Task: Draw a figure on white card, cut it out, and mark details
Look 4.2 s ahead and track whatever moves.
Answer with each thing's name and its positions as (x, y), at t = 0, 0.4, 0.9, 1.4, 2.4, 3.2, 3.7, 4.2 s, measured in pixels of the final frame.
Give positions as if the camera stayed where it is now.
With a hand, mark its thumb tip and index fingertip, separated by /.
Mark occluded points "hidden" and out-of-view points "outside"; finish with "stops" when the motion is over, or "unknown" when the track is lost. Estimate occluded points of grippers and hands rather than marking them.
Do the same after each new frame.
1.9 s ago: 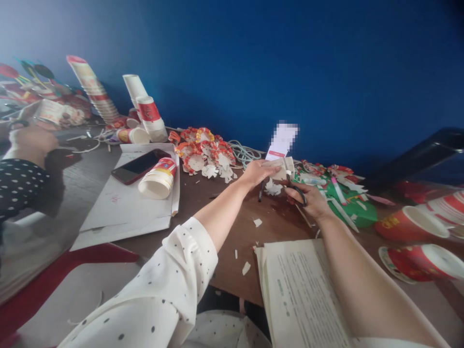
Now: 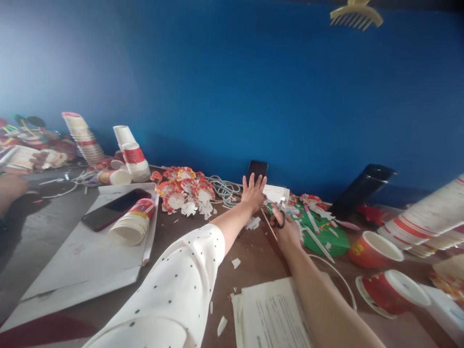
white card piece: (276, 194) (276, 194) (259, 197) (254, 197) (256, 199) stops
black-handled scissors: (276, 209) (275, 210) (268, 213) (262, 212) (264, 217) (264, 217) stops
left hand: (258, 195)/(265, 177) (255, 191)/(262, 170) (251, 183)/(250, 184) (263, 200)/(251, 191) (260, 202)/(257, 199) (261, 202)/(259, 200) (258, 196)/(251, 192) (259, 203)/(253, 201)
right hand: (273, 208)/(271, 205) (272, 208)/(270, 208) (261, 215)/(257, 211) (254, 217)/(254, 212) (258, 219)/(256, 222) (257, 217)/(260, 225) (255, 217)/(254, 216) (254, 218)/(254, 216)

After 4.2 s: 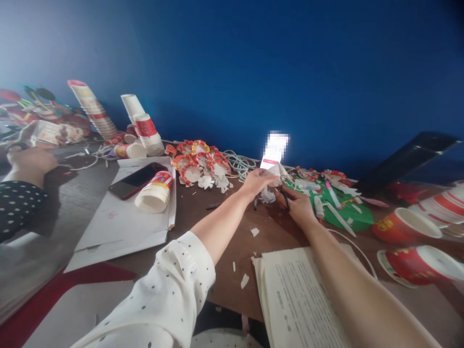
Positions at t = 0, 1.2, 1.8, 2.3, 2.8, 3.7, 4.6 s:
left hand: (280, 177)/(272, 175) (284, 176)/(277, 178) (287, 175)/(280, 177) (286, 175)/(281, 179) (279, 172)/(274, 178) (283, 176)/(279, 181) (276, 172)/(274, 178)
right hand: (274, 192)/(272, 190) (277, 190)/(280, 202) stops

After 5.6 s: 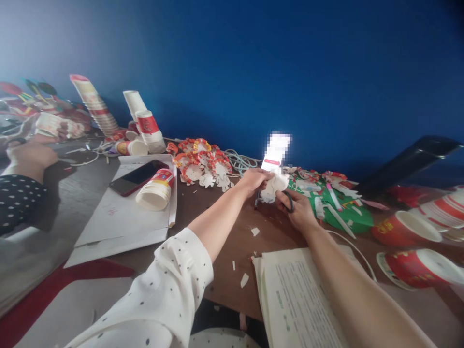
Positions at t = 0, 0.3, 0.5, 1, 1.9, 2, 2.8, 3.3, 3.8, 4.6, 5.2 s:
white card piece: (277, 183) (276, 182) (280, 184) (281, 185) (281, 185) (281, 185) (277, 186) (277, 188) (276, 187) (267, 183) (264, 179)
left hand: (274, 174)/(271, 177) (273, 175)/(270, 176) (277, 175)/(272, 176) (287, 173)/(275, 179) (284, 175)/(274, 180) (283, 175)/(273, 180) (281, 178)/(274, 181) (281, 178)/(273, 181) (280, 178)/(272, 180) (275, 173)/(268, 176) (272, 172)/(266, 174)
right hand: (276, 192)/(278, 202) (275, 193)/(277, 200) (275, 195)/(283, 203) (277, 199)/(280, 203) (278, 198)/(279, 202) (277, 198)/(280, 203) (277, 199)/(282, 205) (276, 197)/(281, 205) (277, 196)/(281, 205) (272, 192)/(271, 195) (272, 193)/(270, 191)

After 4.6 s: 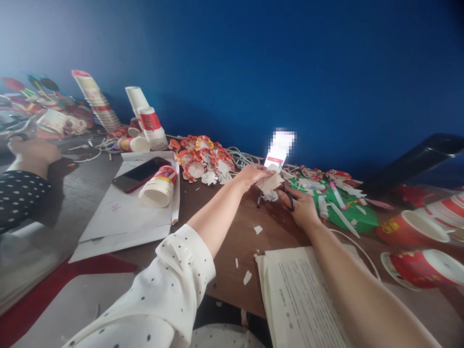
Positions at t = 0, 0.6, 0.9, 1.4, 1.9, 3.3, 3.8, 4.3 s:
white card piece: (270, 181) (267, 177) (266, 175) (265, 175) (264, 175) (267, 165) (271, 166) (272, 166)
left hand: (279, 171)/(272, 174) (276, 170)/(269, 172) (274, 169)/(268, 170) (271, 168)/(267, 169) (270, 168)/(265, 169) (280, 170)/(276, 171) stops

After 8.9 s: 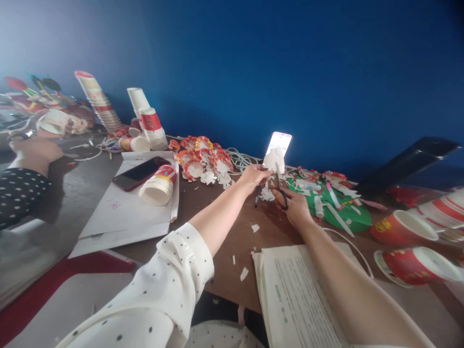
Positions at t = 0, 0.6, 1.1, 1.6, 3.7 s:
right hand: (272, 189)/(269, 189) (272, 190)/(269, 188) (273, 190)/(269, 189) (274, 188)/(271, 187) (275, 190)/(277, 198)

